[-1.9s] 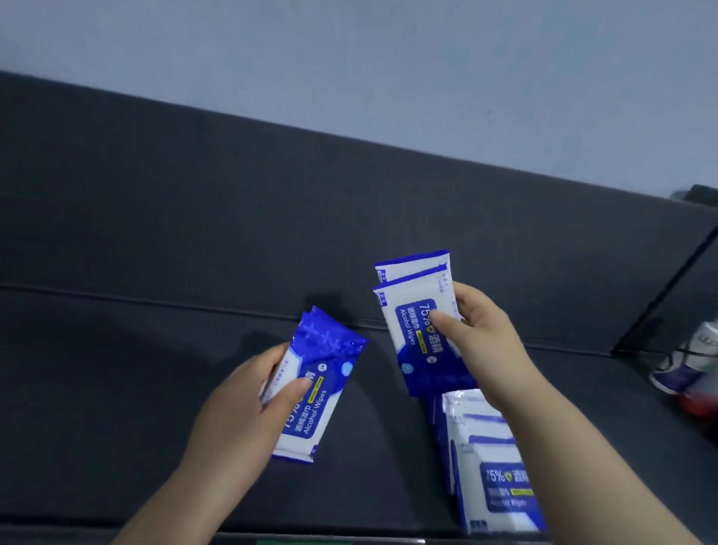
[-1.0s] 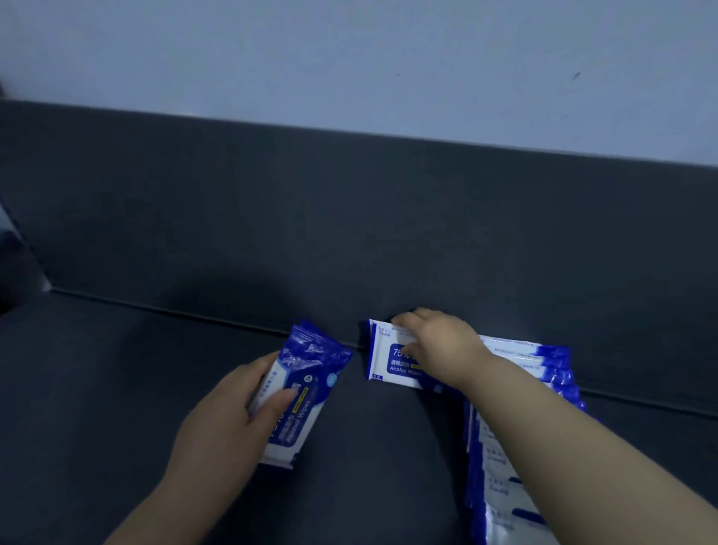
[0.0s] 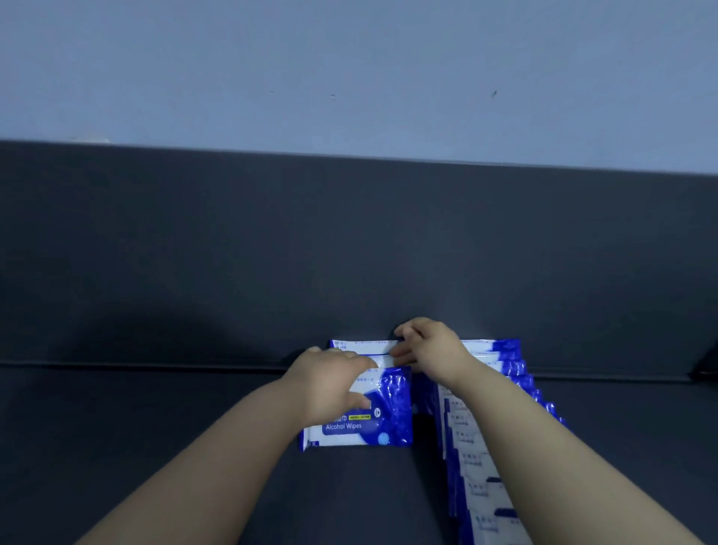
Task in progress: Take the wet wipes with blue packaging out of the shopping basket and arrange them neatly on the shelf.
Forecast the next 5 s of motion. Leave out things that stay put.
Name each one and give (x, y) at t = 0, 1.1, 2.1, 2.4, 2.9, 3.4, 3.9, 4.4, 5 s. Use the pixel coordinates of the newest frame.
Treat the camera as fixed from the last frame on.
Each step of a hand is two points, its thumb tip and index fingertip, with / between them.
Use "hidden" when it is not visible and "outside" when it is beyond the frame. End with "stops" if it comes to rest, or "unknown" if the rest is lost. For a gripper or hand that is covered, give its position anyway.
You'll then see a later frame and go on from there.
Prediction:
bunch of blue wet wipe packs: (359, 409) (375, 410) (378, 407) (376, 411) stops
left hand: (374, 392)/(379, 352) (343, 355)/(345, 370) (337, 352)/(340, 365) (338, 359)/(337, 364) (338, 368)/(335, 362) (335, 357)/(342, 373) (341, 353)/(348, 361) (334, 358)/(341, 363) (330, 397)/(332, 384)
right hand: (406, 329)/(394, 336) (387, 443)/(380, 382) (409, 497)/(401, 424) (402, 488)/(395, 421) (394, 496)/(389, 430) (380, 432)/(371, 375) (398, 495)/(397, 427) (384, 444)/(381, 383) (380, 444)/(379, 383)

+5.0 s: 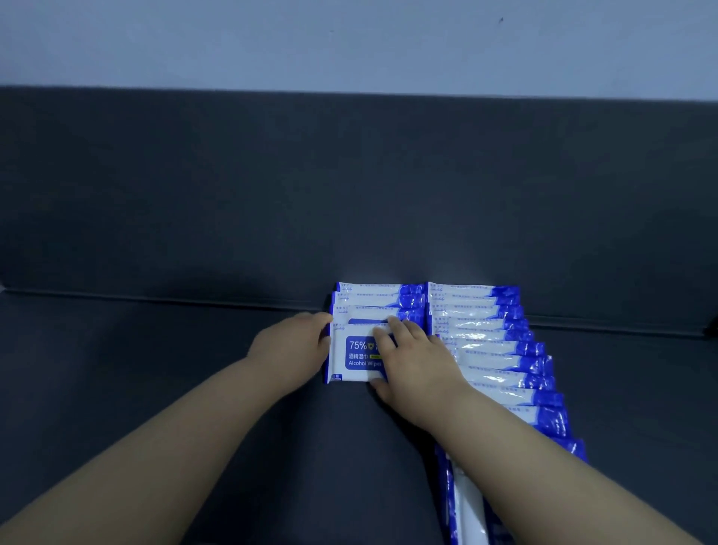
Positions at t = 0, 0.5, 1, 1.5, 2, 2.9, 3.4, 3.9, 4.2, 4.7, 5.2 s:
bunch of blue wet wipe packs: (372, 349) (381, 357) (363, 361) (363, 361) hidden hidden hidden hidden hidden hidden hidden
left hand: (329, 330)/(332, 320) (357, 388)/(361, 361) (268, 509)/(288, 450) outside unknown
right hand: (370, 370)/(373, 319) (390, 384)/(391, 327) (330, 524)/(341, 456) outside unknown

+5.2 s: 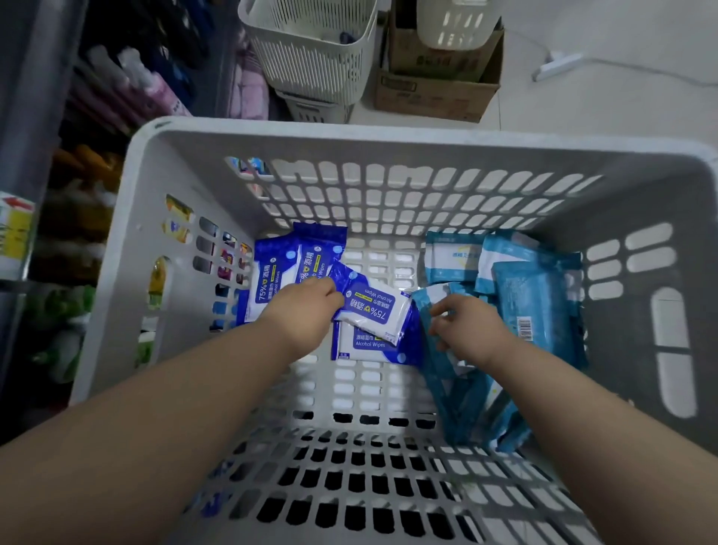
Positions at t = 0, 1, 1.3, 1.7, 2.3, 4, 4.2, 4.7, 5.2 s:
blue alcohol wipes pack: (378, 345) (380, 347) (378, 342) (371, 356) (328, 369) hidden hidden hidden hidden
blue alcohol wipes pack: (368, 303) (340, 328) (330, 362) (349, 377) (320, 386) (301, 410) (302, 390) (309, 371) (309, 369)
bunch of blue wet wipe packs: (270, 279) (270, 279) (270, 279) (270, 279) (275, 284) (317, 310) (385, 355) (375, 378) (371, 390)
left hand: (331, 307)/(347, 291) (337, 319)/(332, 310) (320, 353)/(338, 344) (341, 356)/(355, 333) (313, 388)/(308, 364) (257, 408)/(292, 377) (256, 402)/(287, 364) (286, 377)/(291, 355) (305, 375)/(303, 325)
right hand: (436, 318)/(428, 314) (385, 352)/(368, 331) (398, 326)/(385, 298) (361, 349)/(355, 333) (273, 283)/(291, 279) (316, 301)/(326, 295) (387, 356)/(394, 369) (369, 370)/(337, 342) (369, 385)/(355, 337)

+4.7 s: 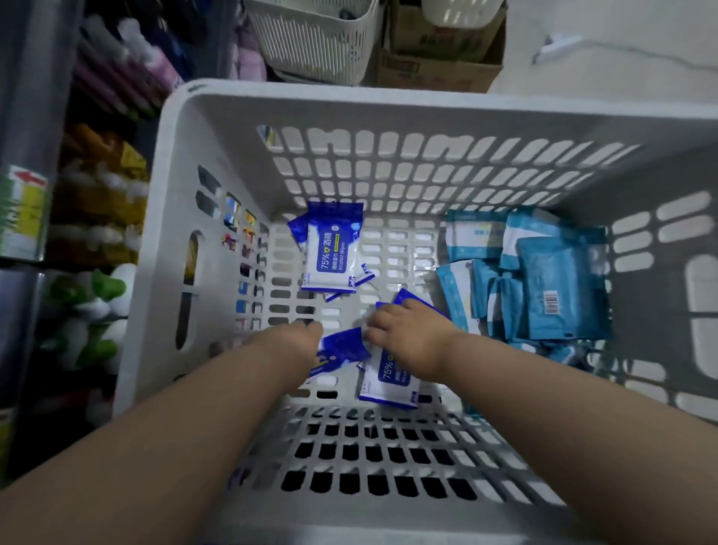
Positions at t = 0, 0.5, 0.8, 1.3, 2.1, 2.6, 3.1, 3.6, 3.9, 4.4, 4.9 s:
blue alcohol wipes pack: (333, 351) (332, 349) (331, 339) (295, 351) hidden hidden hidden hidden hidden hidden hidden
bunch of blue wet wipe packs: (397, 357) (394, 368) (401, 364) (428, 347) hidden hidden hidden hidden hidden hidden hidden
left hand: (312, 357)/(314, 336) (330, 354)/(324, 306) (309, 355)/(318, 311) (281, 353)/(259, 304) unknown
right hand: (395, 348)/(361, 322) (394, 362)/(378, 316) (397, 352)/(374, 331) (406, 337)/(401, 301) unknown

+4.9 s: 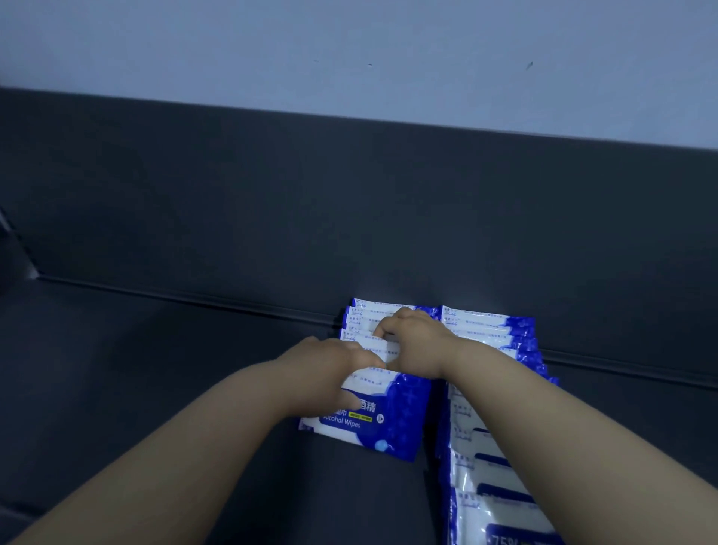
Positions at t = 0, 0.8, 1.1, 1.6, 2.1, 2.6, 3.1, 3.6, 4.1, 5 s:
blue alcohol wipes pack: (368, 412) (385, 406) (386, 412) (389, 421) (388, 422) (386, 423) (377, 408) stops
left hand: (362, 395)/(387, 359) (374, 398)/(394, 368) (377, 407)/(396, 397) (386, 437)/(400, 414) (380, 442)/(394, 418) (358, 432)/(388, 410) (337, 465)/(358, 432) outside outside unknown
right hand: (376, 364)/(370, 334) (383, 335)/(392, 338) (382, 330)/(394, 332) (384, 336)/(398, 342) (393, 359)/(382, 339) (441, 370)/(427, 349) (404, 441)/(397, 401) outside unknown

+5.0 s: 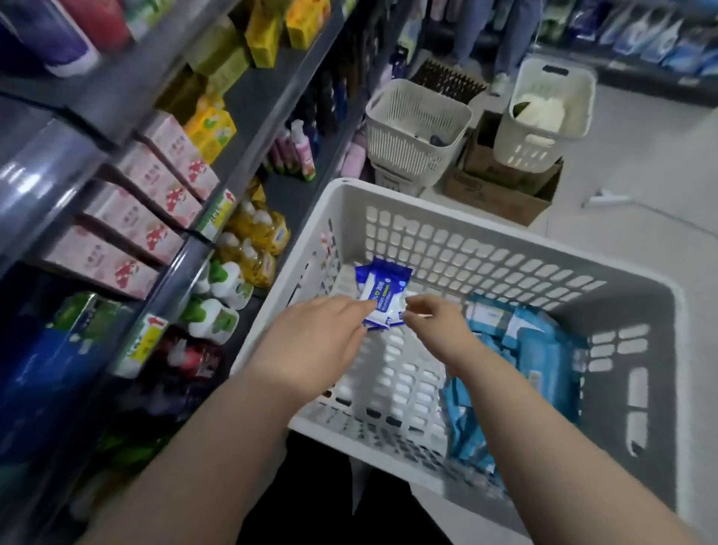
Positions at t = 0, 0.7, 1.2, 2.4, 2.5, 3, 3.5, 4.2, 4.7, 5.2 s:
bunch of blue wet wipe packs: (366, 281) (387, 304) (439, 333) outside outside hidden outside outside outside outside
blue alcohol wipes pack: (385, 293) (396, 310) (446, 321) outside outside outside outside outside outside outside
left hand: (370, 314)/(387, 280) (377, 312)/(375, 287) (427, 323)/(429, 314) outside outside unknown
right hand: (403, 314)/(404, 301) (383, 319)/(386, 312) (458, 329)/(442, 321) outside outside unknown

